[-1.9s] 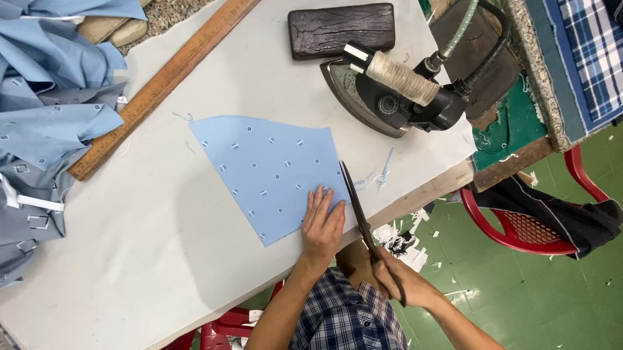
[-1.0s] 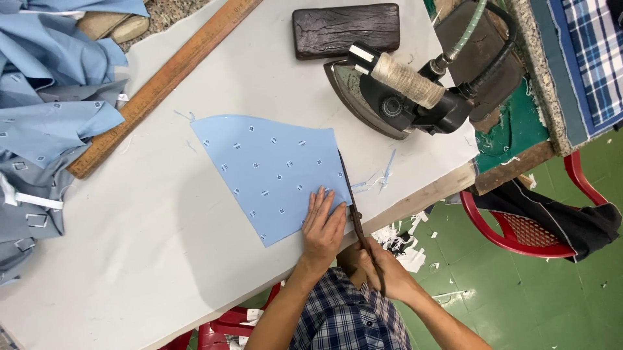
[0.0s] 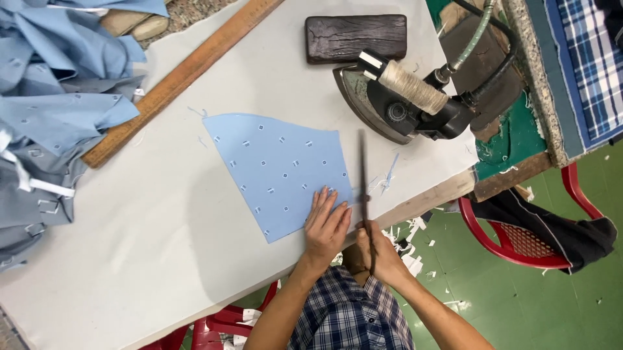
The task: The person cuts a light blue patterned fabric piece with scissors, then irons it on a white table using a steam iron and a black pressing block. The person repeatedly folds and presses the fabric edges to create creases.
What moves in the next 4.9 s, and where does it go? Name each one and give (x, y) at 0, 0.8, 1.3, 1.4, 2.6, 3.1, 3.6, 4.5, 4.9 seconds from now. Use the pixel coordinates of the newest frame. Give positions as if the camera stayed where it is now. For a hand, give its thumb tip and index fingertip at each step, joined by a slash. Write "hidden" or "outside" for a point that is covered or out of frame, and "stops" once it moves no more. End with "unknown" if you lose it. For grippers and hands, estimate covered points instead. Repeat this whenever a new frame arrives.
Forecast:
large dark tailor scissors: (365, 201) (390, 181) (374, 200) (371, 205) (339, 262) (354, 255) (351, 247) stops
folded light blue patterned fabric piece: (283, 170) (289, 171) (250, 203) (248, 206) (236, 200) stops
left hand: (349, 208)/(348, 202) (276, 226)/(276, 231) (198, 250)/(198, 253) (200, 251)/(189, 251) (299, 241)/(274, 205) stops
right hand: (357, 230)/(352, 233) (407, 217)/(395, 205) (388, 235)/(388, 237) (384, 242)/(381, 236) (347, 299)/(345, 295) (375, 290)/(365, 277) (367, 281)/(370, 279) stops

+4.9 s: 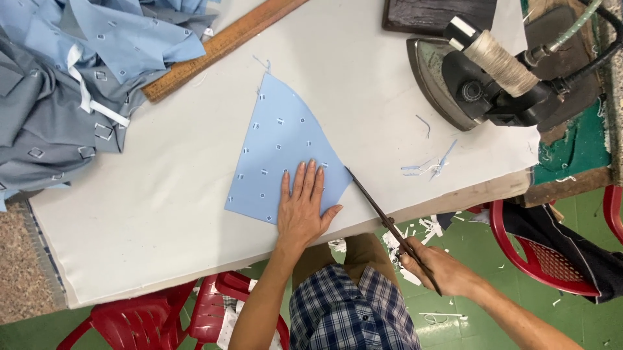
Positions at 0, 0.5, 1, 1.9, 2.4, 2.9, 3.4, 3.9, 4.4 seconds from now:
large dark tailor scissors: (389, 224) (389, 244) (346, 267) (383, 146) (366, 83) (344, 126) stops
folded light blue patterned fabric piece: (282, 156) (285, 157) (281, 166) (280, 158) (291, 168) (289, 168) (251, 315) outside outside
left hand: (341, 205)/(321, 168) (341, 204)/(320, 167) (326, 210)/(311, 171) (332, 203)/(311, 169) (229, 201)/(202, 201) (242, 190)/(240, 198) outside outside outside
right hand: (399, 259)/(403, 263) (398, 280)/(385, 274) (339, 284)/(335, 281) (370, 179)/(389, 160) (376, 130)/(368, 108) (339, 197)/(332, 177) (308, 272)/(271, 283) outside outside

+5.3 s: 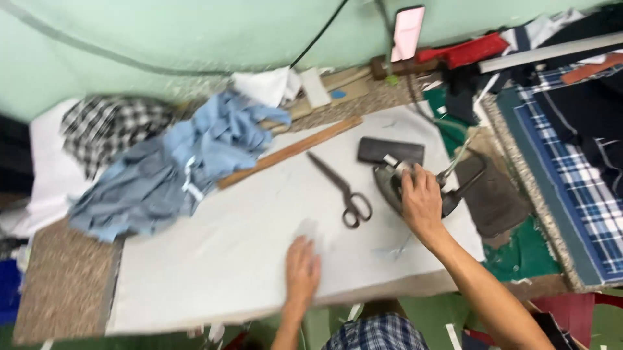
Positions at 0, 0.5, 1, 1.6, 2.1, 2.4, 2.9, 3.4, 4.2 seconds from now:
large dark tailor scissors: (346, 192) (364, 156) (358, 153) stops
steam iron: (414, 192) (417, 180) (416, 164) (433, 162) stops
crumpled light blue fabric: (229, 141) (229, 141) (229, 141) (229, 141) (229, 141) (229, 141) (253, 108) (328, 202) (318, 202)
small grey patterned fabric piece: hidden hidden hidden hidden hidden hidden (239, 147) (316, 242) (239, 234)
left hand: (316, 256)/(312, 243) (386, 191)/(377, 172) (457, 264)/(463, 254) (240, 209)/(225, 194) (199, 206)/(189, 190) (204, 209)/(193, 194) (191, 203)/(182, 192) (233, 207)/(232, 199) (211, 219)/(211, 208)
right hand: (413, 185)/(408, 170) (419, 160)/(431, 144) (420, 133)/(424, 123) (295, 192)/(299, 175) (220, 187)/(221, 173) (156, 198)/(171, 158) (250, 111)/(251, 95) (343, 247)/(358, 207) (398, 229)/(398, 210)

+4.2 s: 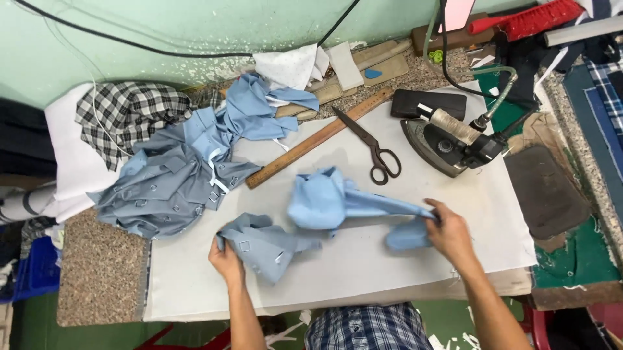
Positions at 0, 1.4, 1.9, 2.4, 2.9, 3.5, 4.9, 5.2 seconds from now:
large dark tailor scissors: (372, 146) (372, 146) (372, 146) (372, 146) (371, 144) (307, 154) (302, 144) (302, 144)
large light blue fabric panel: (206, 134) (206, 134) (207, 131) (344, 239) (347, 241) (347, 241) (347, 240) (344, 236)
crumpled light blue fabric: (336, 201) (299, 194) (269, 102) stops
small grey patterned fabric piece: (261, 247) (312, 216) (228, 80) stops
long wooden ruler: (319, 137) (319, 137) (319, 137) (319, 137) (319, 137) (317, 130) (310, 121) (310, 121)
left hand: (229, 238)/(228, 227) (256, 231)/(274, 218) (254, 221)/(240, 209) (265, 222)/(251, 210) (274, 223)/(260, 209) (275, 220)/(260, 208) (391, 276)/(380, 244) (393, 225)/(389, 227)
right hand: (428, 222)/(425, 200) (307, 211)/(295, 190) (215, 159)/(224, 145) (371, 207)/(375, 188) (380, 167)/(383, 143) (320, 170)/(310, 153) (518, 291)/(558, 297) (375, 293)/(397, 257)

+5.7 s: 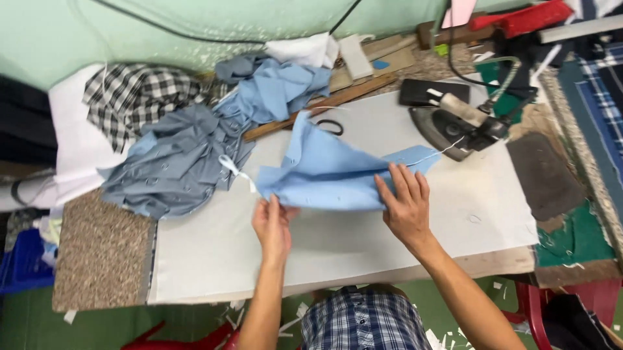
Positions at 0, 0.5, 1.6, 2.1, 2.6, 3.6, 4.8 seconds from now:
steam iron: (455, 126) (455, 126) (455, 126) (452, 128) (472, 182) (293, 222) (423, 219)
large light blue fabric panel: (336, 175) (340, 228) (346, 240) (346, 245) (352, 242) (347, 245) (347, 245)
left hand: (273, 197)/(273, 206) (277, 268)/(270, 260) (350, 245)/(338, 221) (460, 281)/(450, 242) (292, 271)/(261, 279) (287, 282)/(265, 271) (252, 275)/(232, 274)
right hand: (388, 194)/(376, 179) (379, 268)/(380, 235) (463, 185)/(471, 170) (445, 112)/(451, 92) (454, 167)/(464, 166) (255, 220)/(277, 213) (397, 216)/(412, 209)

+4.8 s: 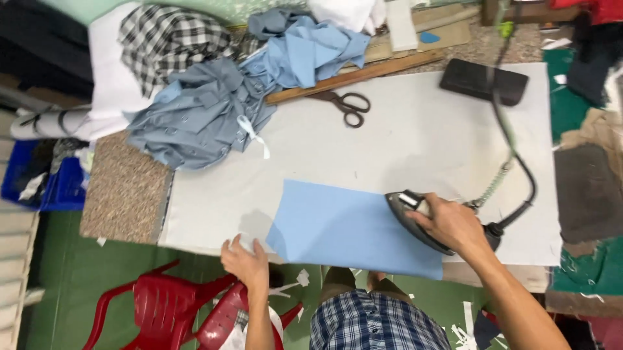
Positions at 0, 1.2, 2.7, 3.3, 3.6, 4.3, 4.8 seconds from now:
steam iron: (438, 222) (475, 211) (280, 177) (278, 179) (276, 181) (345, 197) (425, 210)
black pressing block: (483, 82) (450, 102) (211, 200) (212, 200) (223, 203) (294, 189) (365, 194)
left hand: (255, 240)/(237, 237) (445, 127)/(447, 94) (224, 208)/(208, 200) (225, 205)/(208, 199) (235, 212)/(219, 201) (295, 207)/(300, 187) (361, 212)/(377, 198)
right hand: (409, 214)/(427, 209) (458, 183)/(466, 190) (262, 181)/(278, 170) (257, 177)/(273, 170) (252, 180)/(270, 173) (328, 177)/(344, 182) (415, 186)/(431, 196)

